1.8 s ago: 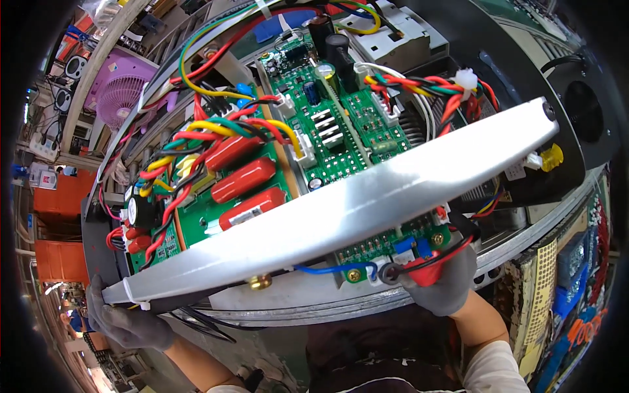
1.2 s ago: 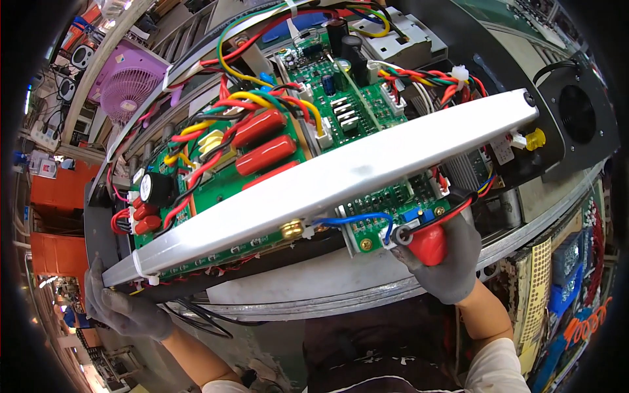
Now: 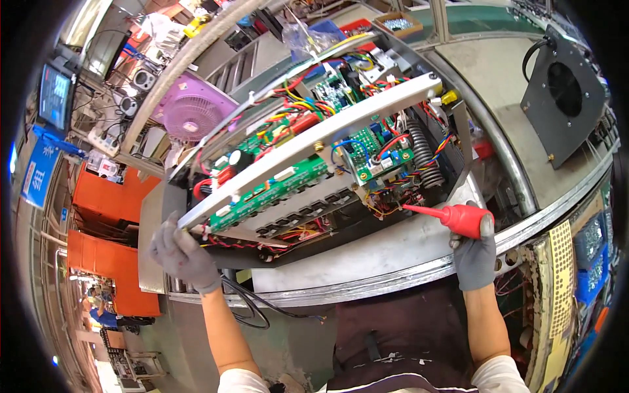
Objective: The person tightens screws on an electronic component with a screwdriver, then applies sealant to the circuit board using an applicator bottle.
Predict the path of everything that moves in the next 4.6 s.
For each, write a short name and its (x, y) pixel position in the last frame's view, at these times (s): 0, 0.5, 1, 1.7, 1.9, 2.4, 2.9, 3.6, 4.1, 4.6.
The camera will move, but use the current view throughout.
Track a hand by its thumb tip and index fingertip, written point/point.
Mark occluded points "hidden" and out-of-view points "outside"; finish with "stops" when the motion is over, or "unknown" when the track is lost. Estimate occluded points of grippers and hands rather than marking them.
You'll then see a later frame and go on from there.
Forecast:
red applicator bottle: (458, 219) (445, 261) (450, 257) (502, 233) (503, 208) (465, 199) (453, 198) (462, 183) (464, 224) (440, 245)
open machine chassis with circuit boards: (310, 162) (302, 164) (304, 165) (302, 162) (306, 162) (302, 170) (289, 180) (290, 173) (291, 171) (289, 179)
left hand: (174, 230)/(173, 220) (179, 221)/(177, 209) (181, 220)/(178, 210) (180, 219)/(177, 208) (178, 223)/(174, 212) (172, 239)/(168, 228) (170, 241)/(165, 232) (174, 236)/(174, 229) (176, 230)/(173, 223) (181, 227)/(176, 217)
right hand: (490, 217)/(469, 203) (431, 280)/(481, 275) (438, 268)/(484, 266) (506, 264)/(535, 218) (513, 232)/(532, 196) (455, 235)/(495, 191) (446, 230)/(478, 185) (476, 195)/(485, 163) (458, 255)/(505, 211) (426, 257)/(472, 258)

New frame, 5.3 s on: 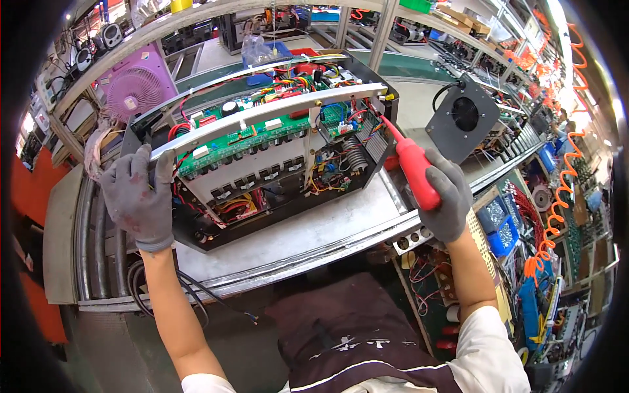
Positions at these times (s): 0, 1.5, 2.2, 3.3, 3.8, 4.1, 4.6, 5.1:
red applicator bottle: (415, 168) (400, 146) (419, 170) (406, 172) (389, 160) (392, 163) (391, 156) (397, 158)
right hand: (412, 182)/(431, 167) (411, 158)/(397, 137) (425, 188)/(431, 167) (417, 194)/(412, 178) (400, 187)/(386, 171) (401, 190)/(389, 173) (400, 184)/(390, 171) (409, 184)/(398, 168)

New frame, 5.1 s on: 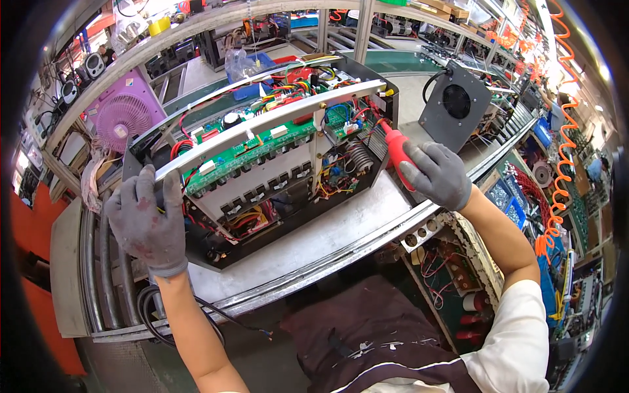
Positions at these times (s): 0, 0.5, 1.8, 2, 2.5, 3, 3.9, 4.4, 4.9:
red applicator bottle: (400, 153) (387, 148) (391, 238) (380, 246) (378, 250) (374, 248) (388, 229) (440, 105) (273, 87)
open machine chassis with circuit boards: (261, 152) (261, 152) (265, 164) (264, 161) (253, 167) (261, 166) (263, 149) (233, 106) (245, 118)
left hand: (169, 176)/(149, 168) (169, 173)/(151, 166) (156, 172)/(138, 169) (152, 171)/(134, 165) (135, 177)/(124, 173) (152, 172)/(134, 171) (152, 185)/(147, 168) (138, 194)/(151, 180) (151, 180)/(159, 190)
right hand: (415, 178)/(403, 164) (395, 177)/(380, 161) (415, 228)/(397, 230) (402, 235)/(384, 237) (395, 239)/(381, 240) (393, 238)/(378, 241) (415, 213)/(387, 214) (476, 91)/(442, 87) (270, 94)/(296, 69)

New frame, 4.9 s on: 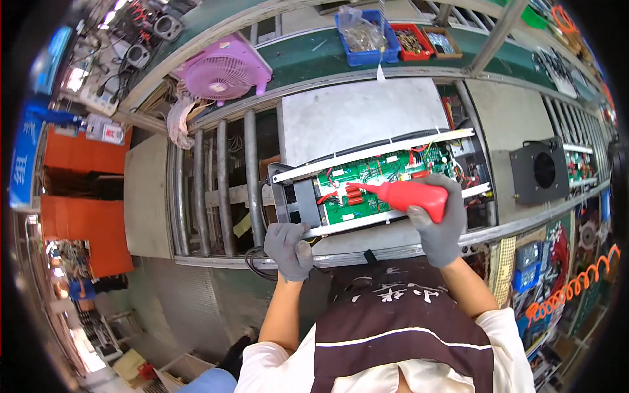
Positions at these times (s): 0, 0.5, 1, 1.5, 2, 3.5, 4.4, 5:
red applicator bottle: (408, 196) (388, 187) (390, 190) (392, 192) (395, 199) (431, 216) (435, 214) (460, 188)
right hand: (404, 208)/(429, 178) (386, 196)/(405, 171) (389, 195)/(409, 174) (390, 197)/(408, 173) (390, 208)/(408, 179) (427, 235)/(438, 208) (432, 230)/(445, 210) (457, 201)/(473, 174)

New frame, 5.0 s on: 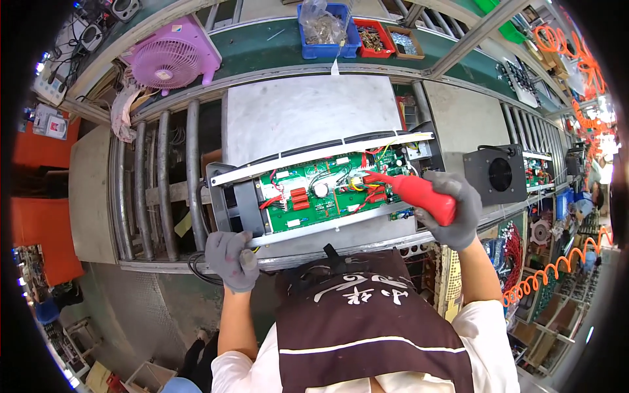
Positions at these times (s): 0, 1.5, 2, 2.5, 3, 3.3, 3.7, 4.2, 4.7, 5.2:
red applicator bottle: (420, 196) (456, 158) (437, 161) (444, 166) (443, 185) (448, 191) (444, 191) (446, 196) (475, 185) (482, 194)
left hand: (252, 247)/(246, 235) (250, 247)/(246, 236) (239, 247)/(238, 240) (234, 249)/(234, 241) (227, 246)/(229, 240) (224, 246)/(228, 240) (224, 246)/(225, 241) (224, 245)/(227, 240) (225, 244)/(224, 242) (218, 239)/(218, 235)
right hand: (415, 208)/(436, 182) (453, 169)/(474, 133) (435, 168)/(449, 142) (441, 174)/(455, 150) (429, 197)/(454, 174) (436, 201)/(460, 178) (431, 201)/(451, 176) (432, 205)/(452, 182) (483, 184)/(490, 168) (496, 196)/(495, 181)

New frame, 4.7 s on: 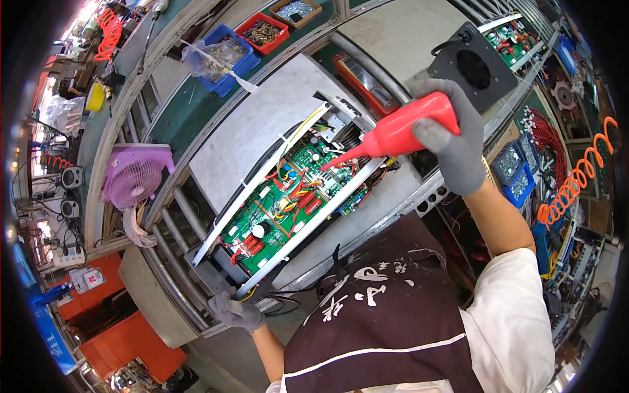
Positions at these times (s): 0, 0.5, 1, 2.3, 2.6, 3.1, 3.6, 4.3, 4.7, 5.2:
red applicator bottle: (405, 130) (433, 127) (386, 135) (384, 131) (380, 133) (379, 124) (382, 121) (385, 118) (396, 118) (443, 146)
left hand: (227, 301)/(233, 295) (224, 298)/(228, 292) (230, 298)/(234, 292) (230, 299)/(235, 292) (229, 300)/(235, 292) (229, 299)/(236, 295) (229, 300)/(235, 296) (231, 299)/(235, 293) (230, 298)/(236, 290) (233, 288)/(237, 283)
right hand: (412, 123)/(418, 90) (451, 120)/(449, 95) (379, 147)/(396, 106) (380, 142)/(391, 105) (375, 141)/(387, 102) (375, 131)/(379, 91) (375, 126)/(381, 90) (379, 117)/(383, 86) (396, 111)/(406, 83) (473, 134)/(448, 134)

